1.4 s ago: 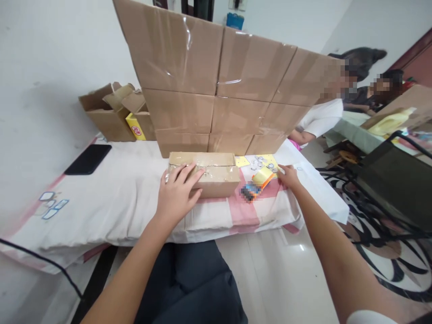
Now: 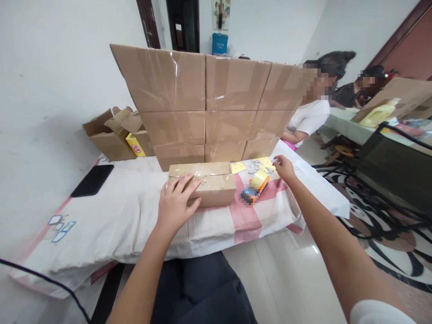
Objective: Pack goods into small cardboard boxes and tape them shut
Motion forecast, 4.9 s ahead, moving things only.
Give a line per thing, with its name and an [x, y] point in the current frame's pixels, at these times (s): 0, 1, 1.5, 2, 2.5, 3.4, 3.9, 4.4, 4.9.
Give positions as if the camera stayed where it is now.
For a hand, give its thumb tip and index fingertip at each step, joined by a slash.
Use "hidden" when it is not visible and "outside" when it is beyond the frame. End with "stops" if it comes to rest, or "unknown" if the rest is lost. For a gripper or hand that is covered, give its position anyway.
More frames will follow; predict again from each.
small taped cardboard box: [203, 184] [192, 180] [193, 180] [189, 178] [185, 176] [183, 189] [183, 194] stops
small white and blue sticker: hidden [220, 178] [220, 179] [212, 179] [204, 173] [194, 201] [197, 213] [194, 226] hidden
left hand: [196, 197]/[200, 181] [171, 189]/[170, 171] [173, 191]/[172, 172] [170, 191]/[167, 172] [166, 191]/[162, 172] [195, 202]/[155, 181] [193, 217]/[160, 195] [195, 227]/[166, 206] [197, 226]/[173, 210]
right hand: [275, 163]/[273, 160] [222, 180]/[216, 175] [222, 177]/[215, 179] [213, 179]/[209, 177] [204, 174]/[203, 169] [195, 198]/[204, 184] [197, 213]/[208, 196] [198, 221]/[208, 203] [200, 221]/[205, 203]

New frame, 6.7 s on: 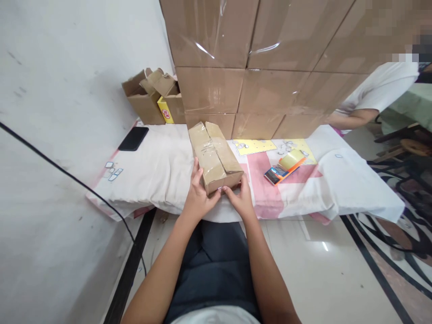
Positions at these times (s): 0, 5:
small taped cardboard box: [214, 157] [379, 121]
right hand: [223, 186]/[231, 178] [227, 164]/[234, 171]

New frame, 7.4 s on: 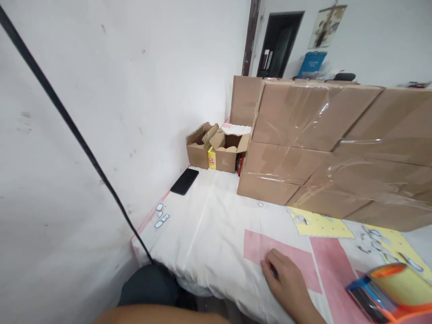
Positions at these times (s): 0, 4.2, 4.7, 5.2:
long brown cardboard box: [200, 148] [300, 248] [332, 292] [325, 287]
yellow snack carton: [212, 158] outside [372, 239] [397, 292]
left hand: outside [286, 268]/[271, 264] [277, 303]/[260, 289] [272, 291]/[264, 272]
right hand: [265, 263]/[272, 275] outside/[327, 312] [423, 284]/[428, 245] outside

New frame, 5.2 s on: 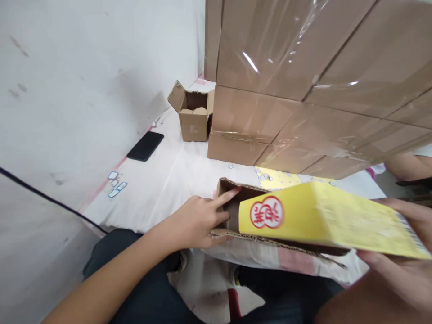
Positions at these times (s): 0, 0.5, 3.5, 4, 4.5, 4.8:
long brown cardboard box: [273, 225] [274, 224] hidden [254, 210] stops
yellow snack carton: [327, 221] [290, 212] hidden hidden hidden hidden
orange and blue tape dispenser: hidden hidden [324, 228] [313, 222] [329, 248] [349, 265]
left hand: [229, 235]/[225, 222] [221, 236]/[234, 222] unknown
right hand: [350, 238]/[370, 200] [320, 232]/[315, 204] [359, 231]/[364, 233] [327, 218]/[321, 211] [362, 251]/[341, 237] [396, 278]/[367, 256]

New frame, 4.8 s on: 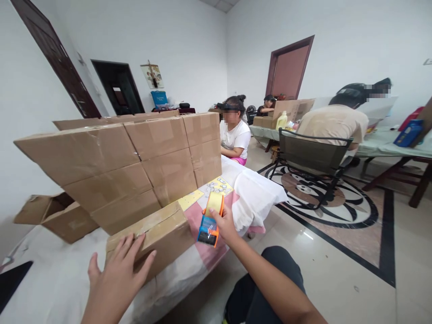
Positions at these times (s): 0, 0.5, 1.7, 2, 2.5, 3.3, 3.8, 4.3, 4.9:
orange and blue tape dispenser: [211, 219] [212, 223] [207, 231] [206, 233] [208, 231] [209, 231] [209, 230] [207, 232] [213, 225]
left hand: [146, 251]/[142, 236] [149, 245]/[143, 225] [205, 250]/[207, 255] [206, 251]/[204, 264] [204, 256]/[192, 275] [205, 256]/[199, 274] [204, 256]/[199, 268] [204, 257]/[195, 271] [204, 254]/[193, 273]
right hand: [210, 208]/[209, 208] [210, 212]/[209, 214] [212, 221]/[212, 234] [214, 217]/[212, 231] [209, 232]/[205, 238] [214, 222]/[209, 235] [221, 214]/[212, 224] [219, 212]/[211, 218] [222, 211]/[215, 218]

